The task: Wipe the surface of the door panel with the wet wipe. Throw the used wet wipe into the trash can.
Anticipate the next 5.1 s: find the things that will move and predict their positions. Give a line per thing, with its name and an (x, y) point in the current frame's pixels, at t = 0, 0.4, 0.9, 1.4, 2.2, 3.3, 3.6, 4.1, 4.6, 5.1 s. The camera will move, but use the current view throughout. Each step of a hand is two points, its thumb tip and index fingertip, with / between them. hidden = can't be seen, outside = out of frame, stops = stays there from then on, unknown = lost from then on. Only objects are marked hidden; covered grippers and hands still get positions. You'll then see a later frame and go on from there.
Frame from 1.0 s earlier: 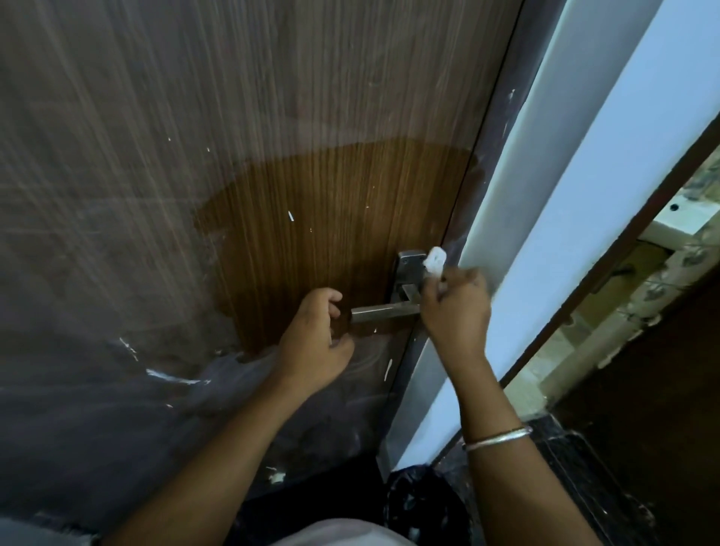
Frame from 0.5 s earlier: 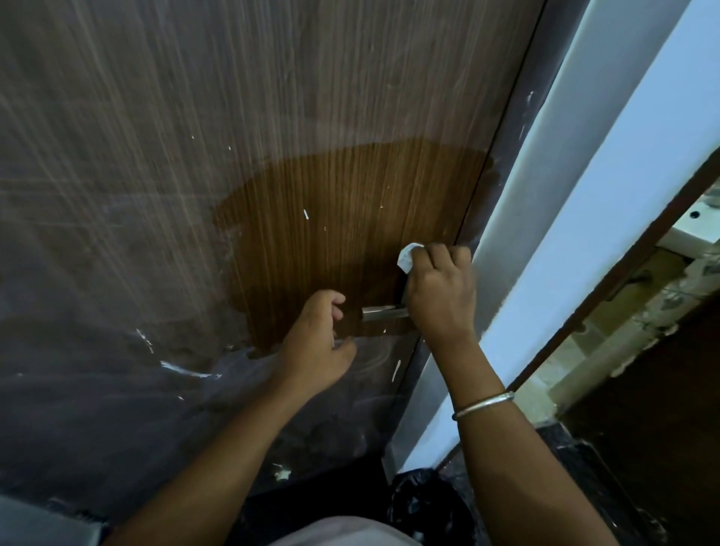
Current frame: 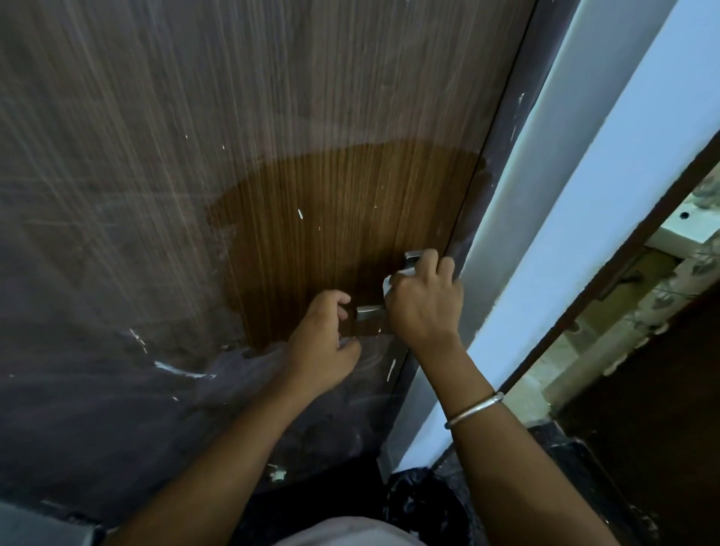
white wet wipe: (394, 281) (389, 290) (429, 271) (417, 313) (392, 296) (398, 300) (383, 301) (356, 303) (355, 290) (364, 304)
left hand: (357, 337)/(349, 291) (344, 340)/(334, 295) (356, 344)/(350, 300) (377, 351)/(376, 300) (357, 356)/(349, 304) (352, 352)/(341, 302) (342, 350)/(332, 299) (354, 346)/(347, 298) (359, 328)/(341, 268) (354, 304)/(344, 292)
right hand: (395, 287)/(402, 285) (393, 283)/(401, 283) (439, 271)/(435, 259) (421, 316)/(415, 304) (388, 313)/(377, 304) (391, 290)/(405, 291) (385, 291)/(393, 300) (363, 296)/(359, 301) (364, 285)/(360, 271) (375, 306)/(385, 271)

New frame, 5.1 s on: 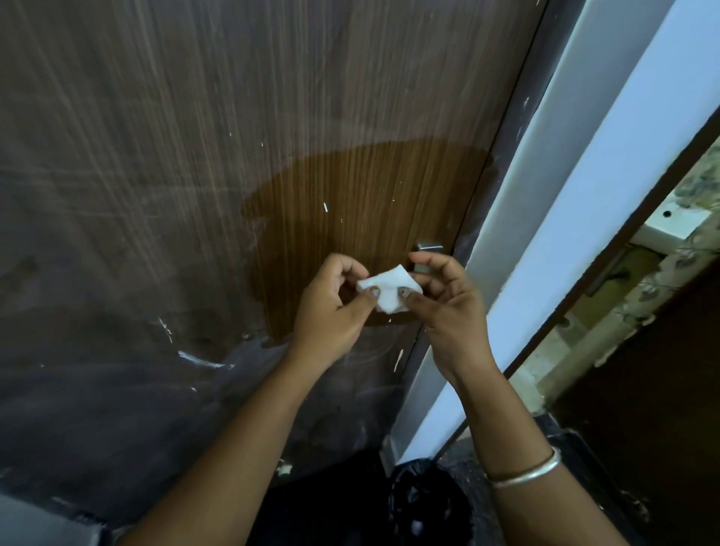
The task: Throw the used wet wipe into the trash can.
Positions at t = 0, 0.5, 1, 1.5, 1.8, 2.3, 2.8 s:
white wet wipe: (389, 288) (391, 302) (404, 323) (402, 312) (415, 335) (491, 424) (500, 482)
left hand: (379, 288)/(372, 276) (382, 300)/(393, 291) (404, 320)/(397, 289) (405, 322)/(403, 306) (420, 346)/(419, 324) (487, 437)/(488, 417) (486, 490)/(464, 463)
right hand: (399, 291)/(409, 257) (402, 299)/(401, 289) (404, 330)/(406, 304) (410, 307)/(407, 290) (421, 342)/(423, 315) (493, 424)/(499, 418) (505, 479)/(498, 465)

